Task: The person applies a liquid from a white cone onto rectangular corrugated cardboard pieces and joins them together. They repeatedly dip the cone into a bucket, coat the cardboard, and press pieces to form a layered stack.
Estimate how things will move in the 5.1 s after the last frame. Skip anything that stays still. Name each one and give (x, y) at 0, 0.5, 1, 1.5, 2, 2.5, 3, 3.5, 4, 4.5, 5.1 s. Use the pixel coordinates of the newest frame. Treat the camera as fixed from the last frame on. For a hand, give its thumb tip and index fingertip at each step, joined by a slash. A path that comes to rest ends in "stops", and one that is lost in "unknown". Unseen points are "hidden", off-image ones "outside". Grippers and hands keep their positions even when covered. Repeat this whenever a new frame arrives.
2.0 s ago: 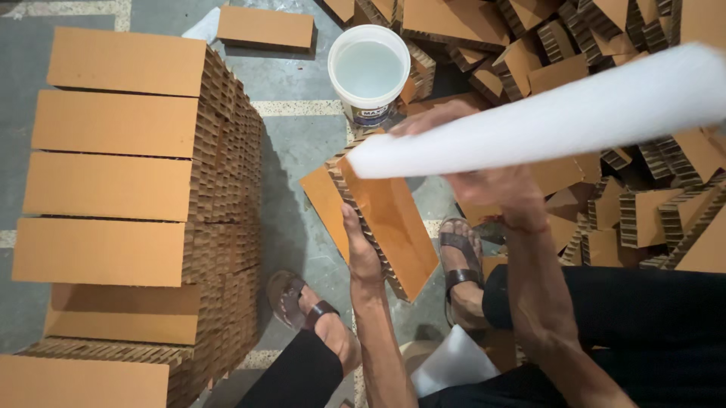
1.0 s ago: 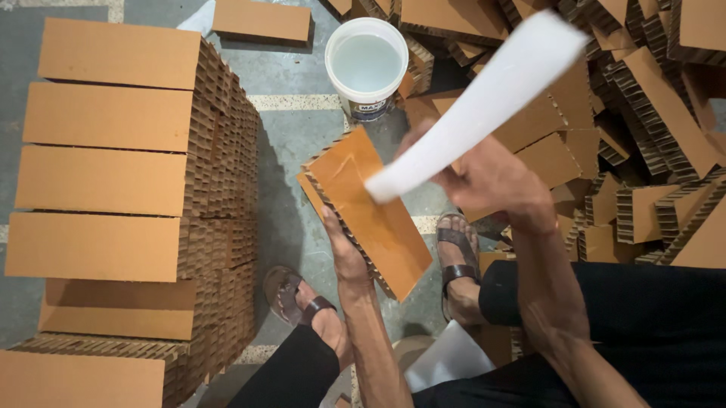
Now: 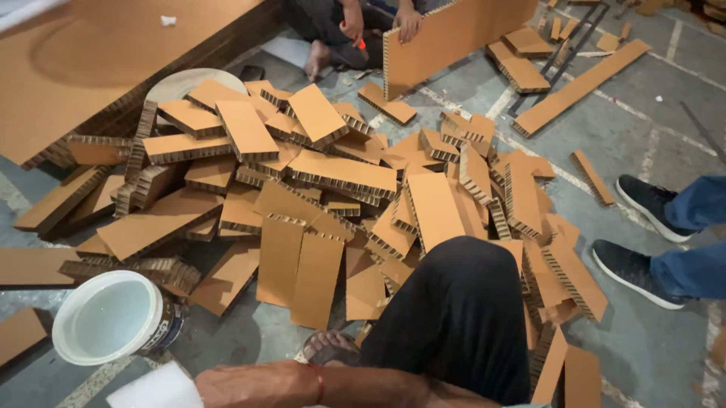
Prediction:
white foam strip: (157, 391) (184, 369) (258, 299) (275, 347) (224, 299) (250, 355) (239, 348) (255, 378) (193, 328) (212, 337) (257, 380)
left hand: (217, 380)/(232, 337) (220, 392)/(240, 345) outside outside outside outside outside outside outside outside outside
right hand: outside/(215, 405) outside (224, 397)/(211, 382) outside (210, 392)/(195, 387) outside outside outside outside outside outside

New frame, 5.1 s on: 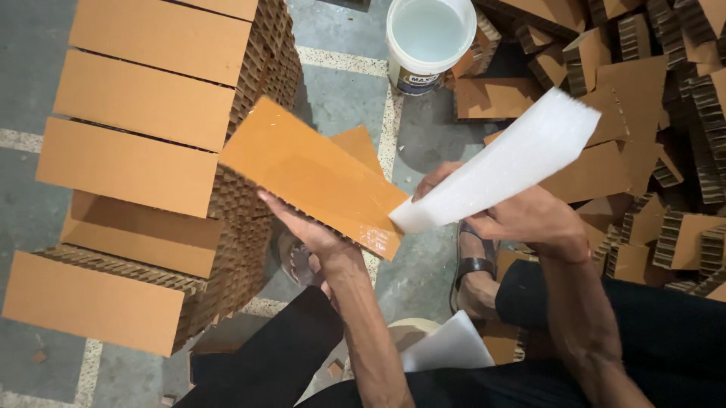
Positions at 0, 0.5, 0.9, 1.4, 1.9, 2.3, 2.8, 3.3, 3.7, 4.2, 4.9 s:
white foam strip: (499, 164) (545, 100) (479, 142) (537, 149) (534, 164) (523, 187) (512, 155) (547, 149) (614, 104) outside (659, 15)
rectangular honeycomb cardboard piece: (315, 178) (294, 191) (287, 193) (300, 185) (316, 189) (295, 195) (308, 183) (330, 178) (398, 162) (430, 171) (430, 171)
rectangular honeycomb cardboard piece: (569, 177) (569, 177) (569, 177) (569, 177) (569, 177) (569, 177) (569, 177) (569, 177) (569, 177) (569, 177) (514, 162)
left hand: (266, 202)/(286, 164) (247, 228)/(254, 175) (263, 200)/(271, 156) (249, 232)/(257, 164) (265, 230)/(267, 173) (248, 238)/(250, 175) (256, 231)/(267, 169) (274, 220)/(283, 166) (352, 165)/(373, 140) (461, 165)/(452, 155) (498, 195)/(494, 176)
right hand: (454, 210)/(421, 196) (437, 170)/(428, 164) (431, 227)/(420, 204) (442, 181)/(422, 157) (447, 210)/(420, 157) (450, 226)/(426, 212) (435, 208)/(411, 190) (450, 187)/(438, 160) (524, 160)/(518, 144) (713, 89)/(689, 102) (632, 23)/(640, 25)

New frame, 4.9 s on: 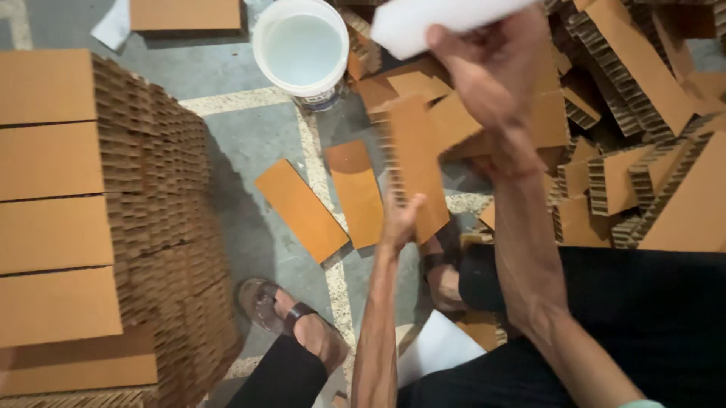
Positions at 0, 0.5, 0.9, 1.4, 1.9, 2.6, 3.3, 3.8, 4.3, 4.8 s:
white foam strip: (454, 14) (301, 33) (291, 20) (346, 45) (399, 87) (409, 114) (476, 85) (461, 86) (462, 125) (457, 130)
rectangular honeycomb cardboard piece: (413, 170) (265, 212) (255, 209) (281, 206) (298, 213) (308, 219) (298, 219) (293, 220) (293, 222) (293, 230)
left hand: (421, 196)/(414, 178) (241, 245)/(285, 186) (240, 231)/(289, 181) (261, 221)/(308, 181) (285, 218)/(316, 184) (295, 218)/(337, 187) (284, 224)/(323, 190) (286, 227)/(326, 191) (285, 223)/(328, 190) (281, 223)/(341, 198)
right hand: (433, 29)/(444, 27) (302, 48)/(299, 32) outside/(323, 13) (342, 43)/(336, 55) (318, 148)/(322, 131) (324, 170)/(310, 154) (359, 146)/(368, 109) (354, 134)/(360, 113) (348, 135)/(357, 108) (345, 139)/(341, 114)

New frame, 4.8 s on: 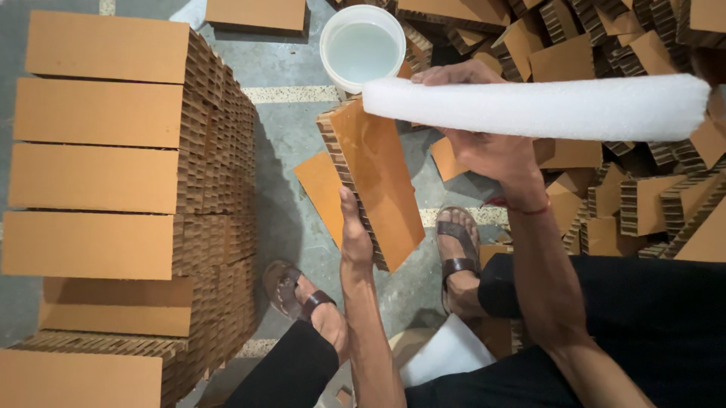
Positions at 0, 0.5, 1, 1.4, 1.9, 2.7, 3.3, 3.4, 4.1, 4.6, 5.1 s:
white foam strip: (535, 109) (498, 117) (460, 161) (472, 243) (490, 133) (504, 113) (518, 71) (528, 44) (526, 57) (510, 152) (473, 192)
rectangular honeycomb cardboard piece: (372, 184) (356, 181) (322, 183) (289, 191) (320, 179) (365, 187) (368, 185) (372, 182) (382, 186) (350, 179) (299, 188)
left hand: (339, 192)/(393, 179) (322, 189)/(361, 167) (283, 197)/(323, 163) (253, 210)/(295, 167) (284, 199)/(325, 163) (329, 192)/(377, 172) (334, 189)/(379, 173) (340, 190)/(385, 177) (353, 188)/(392, 185) (319, 192)/(357, 169) (262, 209)/(302, 175)
right hand: (425, 111)/(431, 85) (406, 138)/(397, 122) (405, 217)/(372, 177) (416, 258)/(384, 223) (420, 179)/(418, 156) (409, 165)/(395, 141) (424, 127)/(421, 108) (424, 91)/(423, 80) (418, 109)/(418, 95) (410, 215)/(391, 191) (432, 264)/(384, 233)

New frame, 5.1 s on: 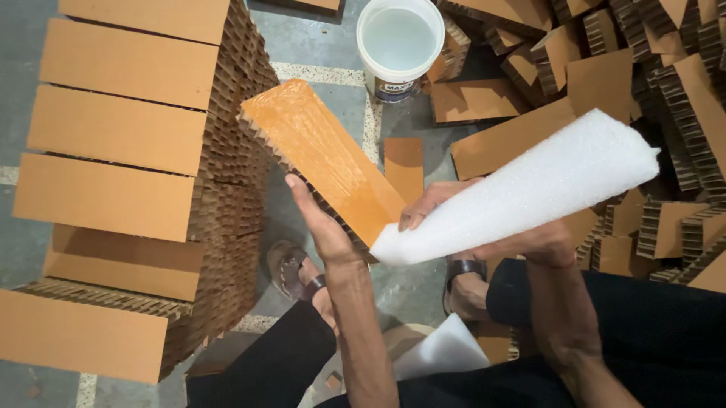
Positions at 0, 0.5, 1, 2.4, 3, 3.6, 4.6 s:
white foam strip: (516, 193) (561, 73) (481, 42) (498, 159) (501, 88) (559, 97) (520, 213)
rectangular honeycomb cardboard piece: (327, 168) (353, 168) (362, 170) (301, 170) (306, 170) (271, 186) (308, 163)
left hand: (288, 185)/(330, 155) (309, 176)/(347, 145) (320, 176)/(354, 149) (267, 204)/(289, 160) (270, 212)/(286, 166) (324, 211)/(251, 231) (287, 201)/(310, 158)
right hand: (465, 260)/(415, 223) (463, 124)/(454, 99) (433, 95)/(405, 73) (427, 210)/(401, 180) (409, 147)/(380, 129) (444, 174)/(438, 144) (446, 250)/(400, 201)

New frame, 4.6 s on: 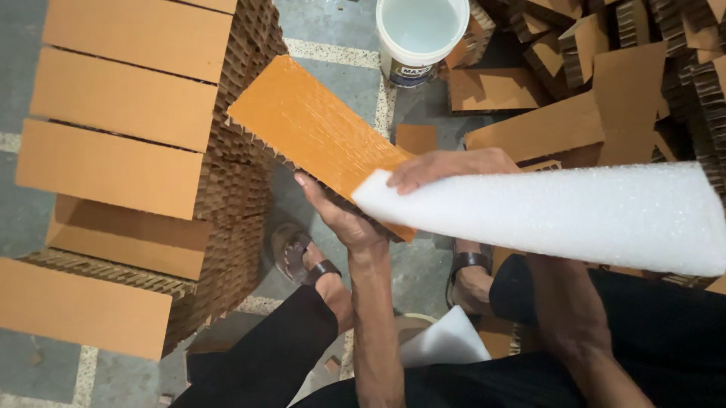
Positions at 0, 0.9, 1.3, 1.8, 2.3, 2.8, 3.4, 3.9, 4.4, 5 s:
white foam strip: (542, 210) (541, 196) (556, 178) (571, 148) (566, 126) (547, 90) (616, 71) (679, 65) (708, 24) (443, 1)
rectangular honeycomb cardboard piece: (323, 147) (322, 154) (321, 149) (324, 147) (306, 150) (308, 178) (319, 184) stops
rectangular honeycomb cardboard piece: (492, 193) (492, 193) (492, 193) (492, 193) (492, 193) (492, 193) (492, 193) (556, 187) (393, 107) (347, 57)
left hand: (298, 185)/(323, 143) (288, 182)/(316, 142) (289, 187)/(311, 149) (281, 192)/(296, 151) (272, 177)/(299, 136) (286, 164)/(315, 167) (424, 160)/(402, 139) (482, 218)/(470, 205) (364, 212)/(364, 168) (358, 187)/(374, 129)
right hand: (461, 244)/(415, 190) (478, 260)/(438, 234) (464, 227)/(430, 186) (472, 176)/(441, 148) (490, 201)/(449, 186) (477, 168)/(469, 149) (506, 134)/(505, 122) (561, 111)/(559, 94) (647, 43)/(662, 43) (430, 21)/outside

